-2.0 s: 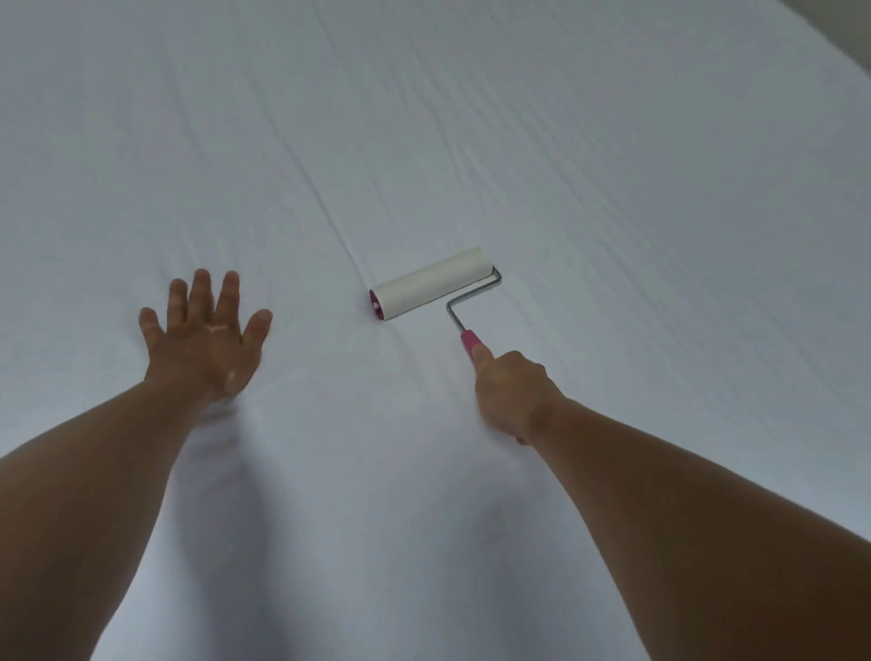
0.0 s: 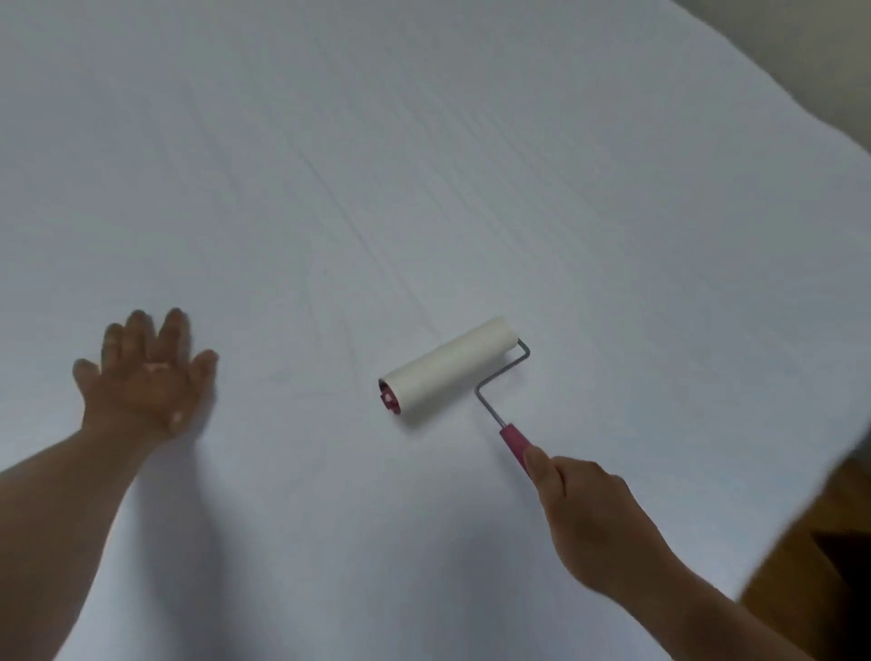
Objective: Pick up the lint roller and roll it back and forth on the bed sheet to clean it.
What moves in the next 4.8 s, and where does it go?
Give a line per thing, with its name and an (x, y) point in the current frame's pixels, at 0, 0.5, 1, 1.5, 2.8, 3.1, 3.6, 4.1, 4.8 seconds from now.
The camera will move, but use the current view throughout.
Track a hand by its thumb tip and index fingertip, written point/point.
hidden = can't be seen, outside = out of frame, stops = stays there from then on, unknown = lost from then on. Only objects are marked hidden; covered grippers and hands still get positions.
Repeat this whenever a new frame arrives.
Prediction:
lint roller with pink handle: (450, 365) (219, 96) (241, 155) (320, 267) outside outside (260, 400) (125, 126) (205, 250)
left hand: (201, 347)/(167, 321) (167, 335)/(132, 300) (163, 330)/(129, 297) (158, 330)/(120, 297) (249, 569)/(206, 521) (257, 578)/(212, 529) (95, 428)/(67, 389) (73, 344)/(37, 303) (55, 335)/(21, 297)
right hand: (528, 445)/(547, 511) (275, 145)/(268, 157) (293, 198)/(289, 219) (366, 338)/(369, 324) outside outside (322, 471)/(348, 504) (190, 171)/(185, 197) (244, 299)/(273, 335)

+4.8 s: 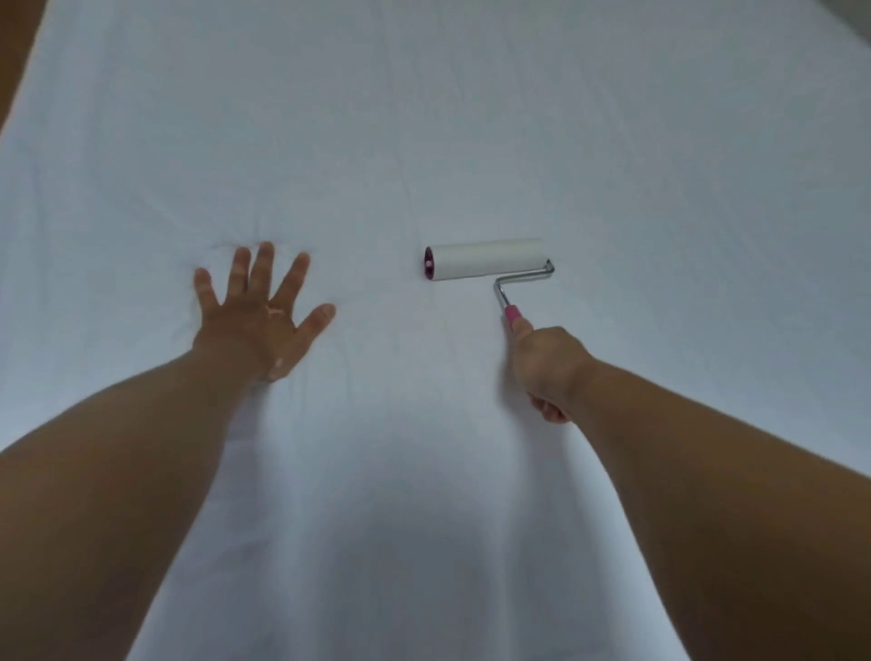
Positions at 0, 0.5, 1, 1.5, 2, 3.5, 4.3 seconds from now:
lint roller with pink handle: (487, 259) (544, 424) outside outside outside (352, 256) (438, 535)
left hand: (324, 303)/(295, 253) (307, 412)/(285, 354) (269, 599)/(236, 517) outside outside (191, 359)/(178, 302) (189, 448)/(177, 387)
right hand: (515, 323)/(518, 365) (584, 550)/(569, 499) outside outside outside (386, 312)/(392, 378) outside/(481, 627)

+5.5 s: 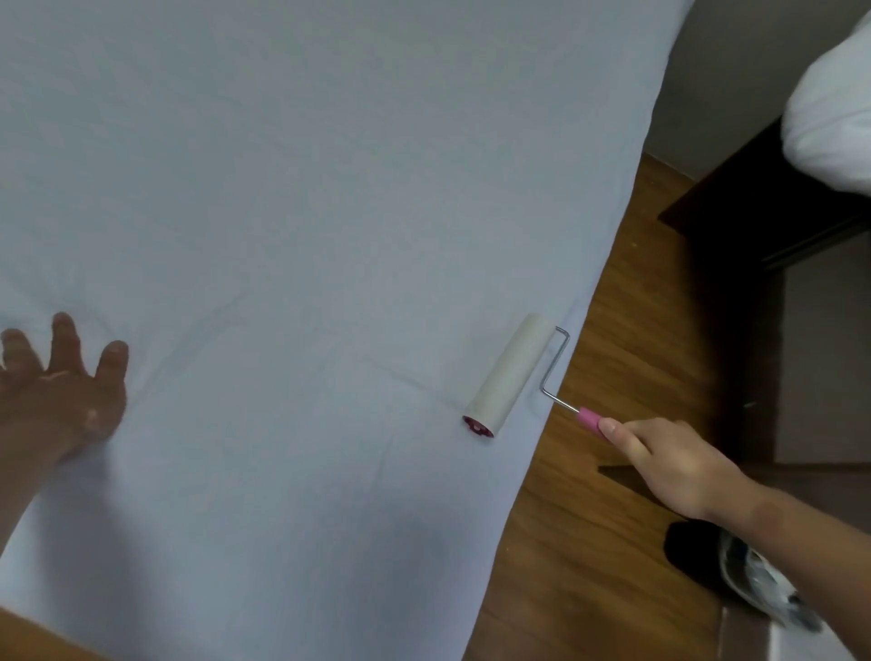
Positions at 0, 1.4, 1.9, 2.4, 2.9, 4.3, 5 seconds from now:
lint roller with pink handle: (510, 375) outside (90, 260) (289, 355) (437, 429) outside (21, 308)
left hand: (120, 343)/(62, 326) outside outside (66, 408)/(14, 380) (158, 441)/(88, 425) outside outside
right hand: (603, 419)/(625, 466) outside/(22, 215) (211, 316)/(160, 282) (405, 417)/(353, 374) (546, 473)/(518, 426) outside (166, 374)/(103, 326)

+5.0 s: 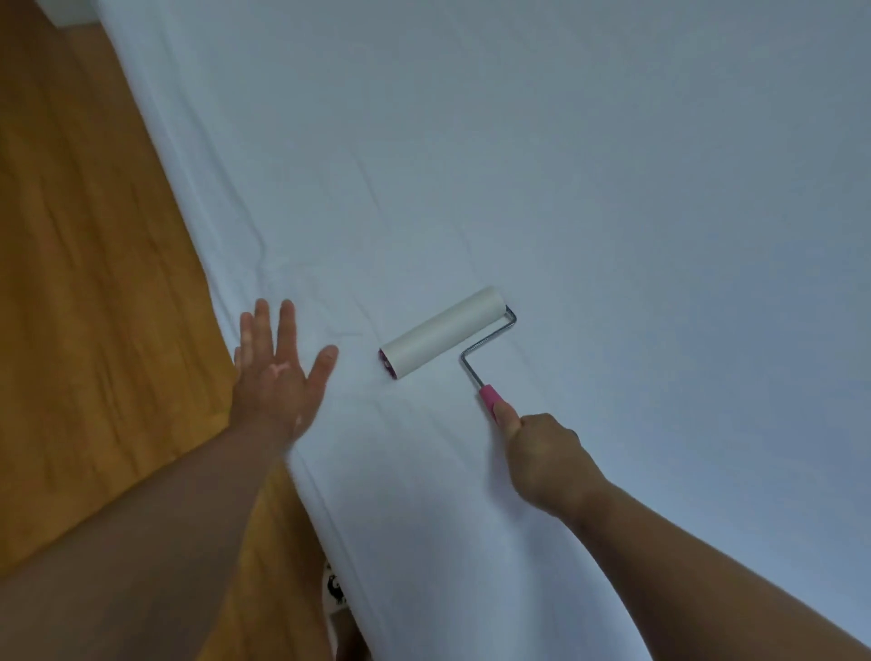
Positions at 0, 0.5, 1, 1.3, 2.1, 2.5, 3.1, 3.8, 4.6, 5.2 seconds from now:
lint roller with pink handle: (444, 333) (557, 534) outside outside (227, 154) (293, 254) (441, 514) outside outside outside
left hand: (328, 346)/(282, 304) (384, 443)/(335, 402) (419, 498)/(364, 456) (424, 506)/(370, 460) (320, 414)/(257, 350) (313, 426)/(264, 377) (344, 555)/(322, 504) outside outside outside
right hand: (516, 445)/(487, 376) outside/(631, 608) outside outside (290, 214)/(290, 213) (360, 351)/(336, 296) outside/(486, 577) outside outside outside

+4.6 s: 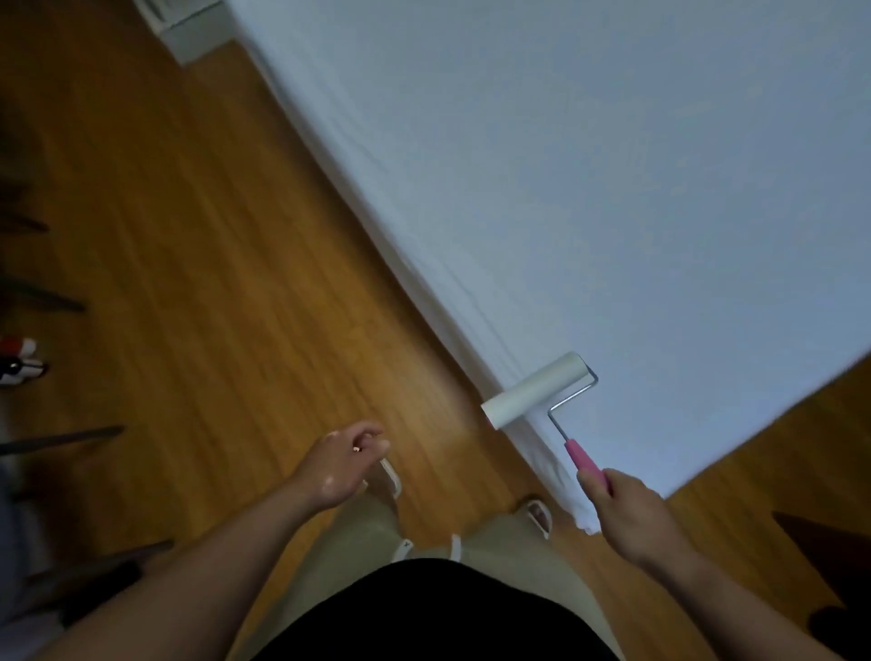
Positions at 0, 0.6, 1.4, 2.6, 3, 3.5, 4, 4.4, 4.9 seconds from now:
lint roller with pink handle: (536, 390) (280, 155) outside outside outside outside outside outside outside
left hand: (386, 444)/(387, 435) (132, 197)/(145, 206) outside outside outside outside outside outside outside
right hand: (583, 469)/(602, 512) (303, 219)/(310, 232) outside outside outside outside outside outside outside

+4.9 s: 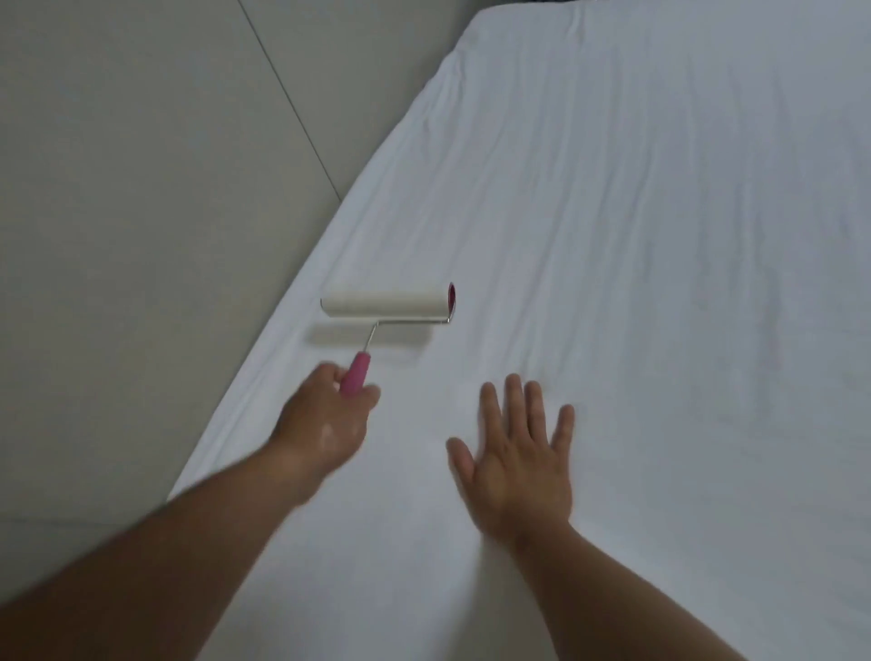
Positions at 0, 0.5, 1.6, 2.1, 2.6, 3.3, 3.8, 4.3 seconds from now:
lint roller with pink handle: (388, 303) (384, 201) (240, 476) (160, 620) outside (489, 231) (493, 214) (450, 323)
left hand: (376, 385)/(361, 390) (358, 241)/(356, 237) (158, 573)/(170, 529) unknown
right hand: (459, 436)/(494, 388) (467, 440)/(499, 396) (458, 440)/(496, 391) (439, 562)/(488, 490) (435, 632)/(477, 541) (598, 404)/(619, 353) (593, 406)/(613, 358) (594, 401)/(618, 351)

